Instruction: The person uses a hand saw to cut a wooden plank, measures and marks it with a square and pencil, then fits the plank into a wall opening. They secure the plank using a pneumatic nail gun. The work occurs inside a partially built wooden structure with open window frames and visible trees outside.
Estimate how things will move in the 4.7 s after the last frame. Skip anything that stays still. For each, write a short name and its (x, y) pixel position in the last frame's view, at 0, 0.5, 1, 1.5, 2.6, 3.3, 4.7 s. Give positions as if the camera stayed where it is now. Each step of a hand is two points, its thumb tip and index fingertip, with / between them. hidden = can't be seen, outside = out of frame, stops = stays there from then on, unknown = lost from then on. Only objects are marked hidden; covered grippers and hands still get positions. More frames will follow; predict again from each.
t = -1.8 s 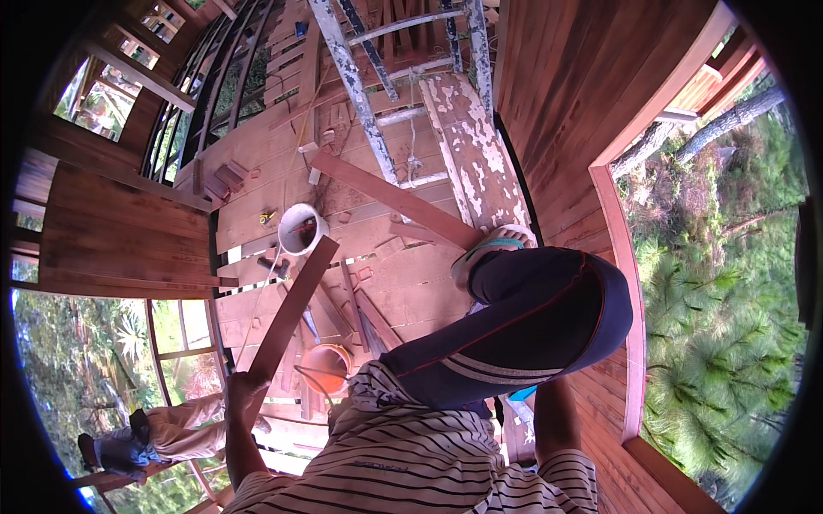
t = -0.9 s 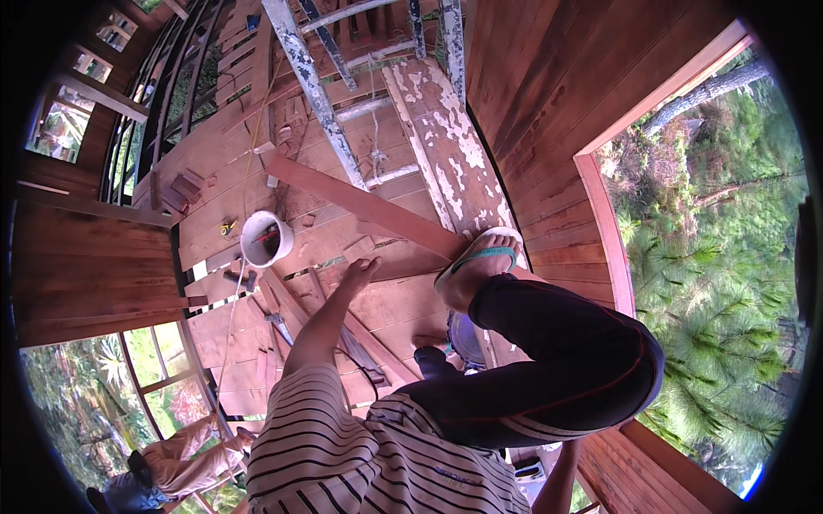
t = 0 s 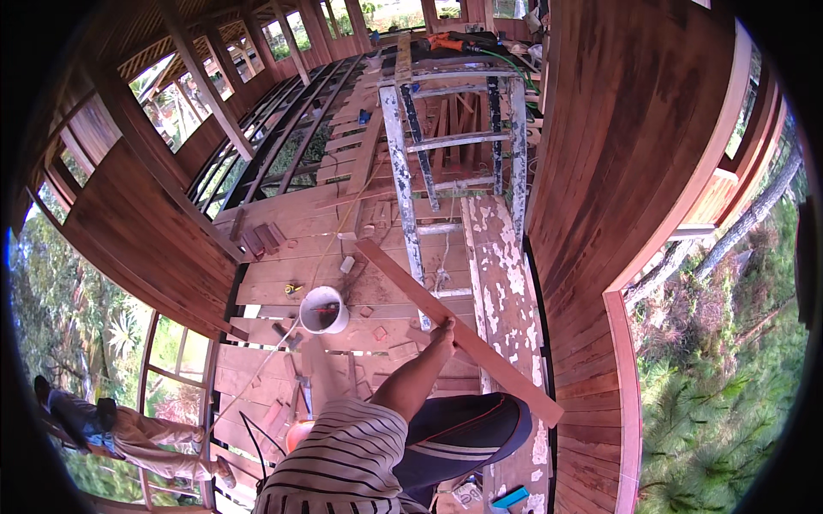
long reddish wooden plank: (450, 324) (453, 341) (338, 236) (239, 206) (476, 12) outside hidden
left hand: (452, 312)/(450, 318) (425, 314)/(426, 318) (379, 268)/(381, 270) (277, 228)/(297, 227) (505, 192)/(543, 192) (655, 156)/(635, 92) unknown
right hand: outside (538, 441)/(565, 422) (447, 386)/(476, 363) (461, 364)/(464, 363) (499, 445)/(510, 440) (610, 211)/(622, 210) (575, 390)/(593, 407)

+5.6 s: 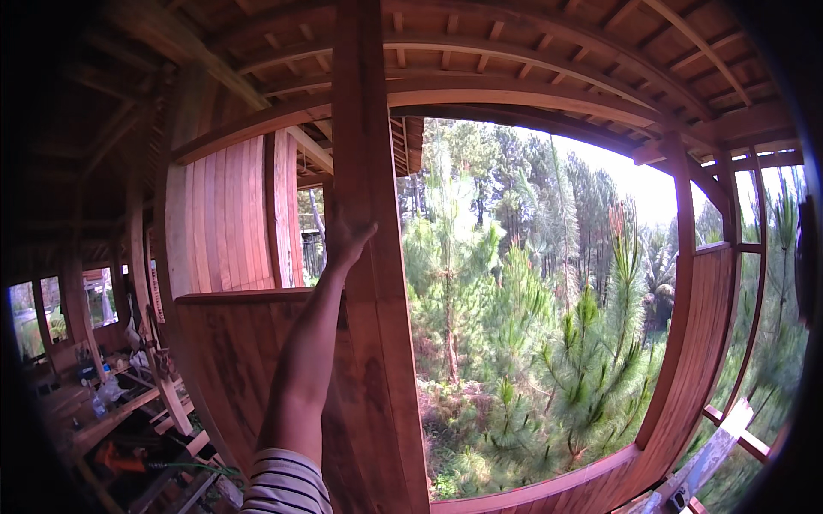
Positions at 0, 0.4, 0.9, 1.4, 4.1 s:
long reddish wooden plank: (352, 161) (348, 163) (342, 155) (346, 160) (372, 267)
left hand: (376, 224)/(339, 195) (372, 226)/(335, 194) (366, 221)/(335, 193) (371, 224)/(334, 191) (389, 203)/(346, 162)
right hand: outside outside outside outside (371, 274)/(407, 235)

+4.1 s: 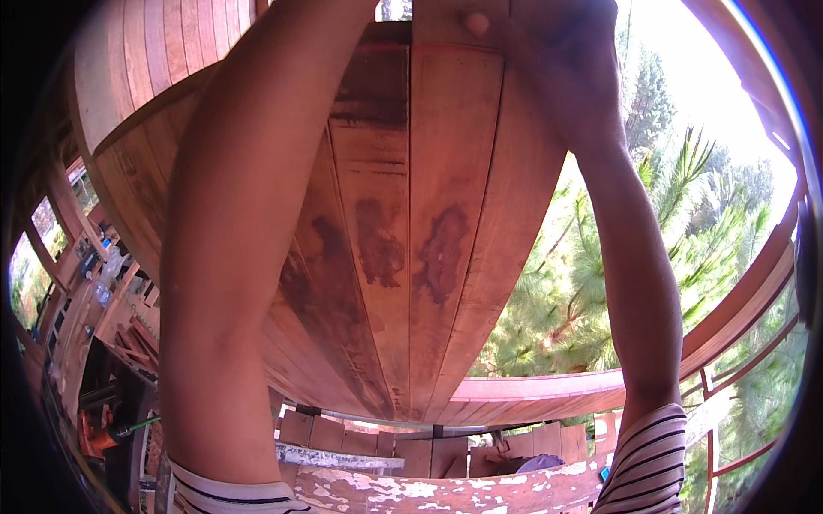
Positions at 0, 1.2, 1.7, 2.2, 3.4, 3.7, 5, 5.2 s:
long reddish wooden plank: (450, 19) hidden hidden outside stops
orange pneumatic nail gun: (98, 437) (98, 437) (98, 437) (98, 437) (98, 437) (98, 437) (101, 419) (90, 412)
right hand: (480, 12)/outside (430, 37)/outside (489, 151)/(568, 52) (460, 454)/(499, 396) outside outside (123, 424)/(113, 405) (108, 412)/(104, 391)

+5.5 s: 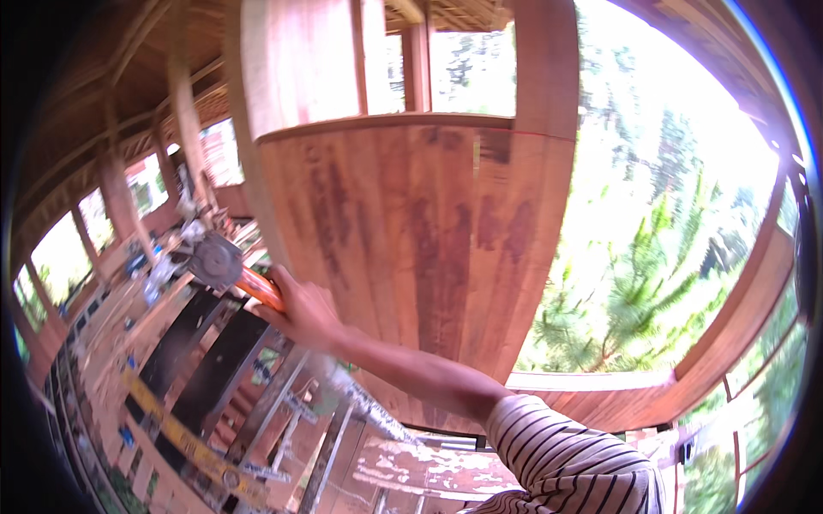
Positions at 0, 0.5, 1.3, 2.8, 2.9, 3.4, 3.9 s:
orange pneumatic nail gun: (244, 274) (606, 251) (631, 186) (611, 172) (597, 164) (611, 166) (601, 161)
left hand: (247, 510)/(215, 512) (390, 427)/(336, 371) (562, 64)/(511, 33) (566, 57)/(505, 14) (567, 57)/(506, 11) (574, 59)/(549, 29) (569, 61)/(522, 23)
right hand: (257, 312)/(271, 283) (588, 285)/(593, 277) (619, 209)/(623, 191) (593, 199)/(599, 176) (588, 195)/(595, 172) (601, 196)/(605, 170) (597, 196)/(606, 164)

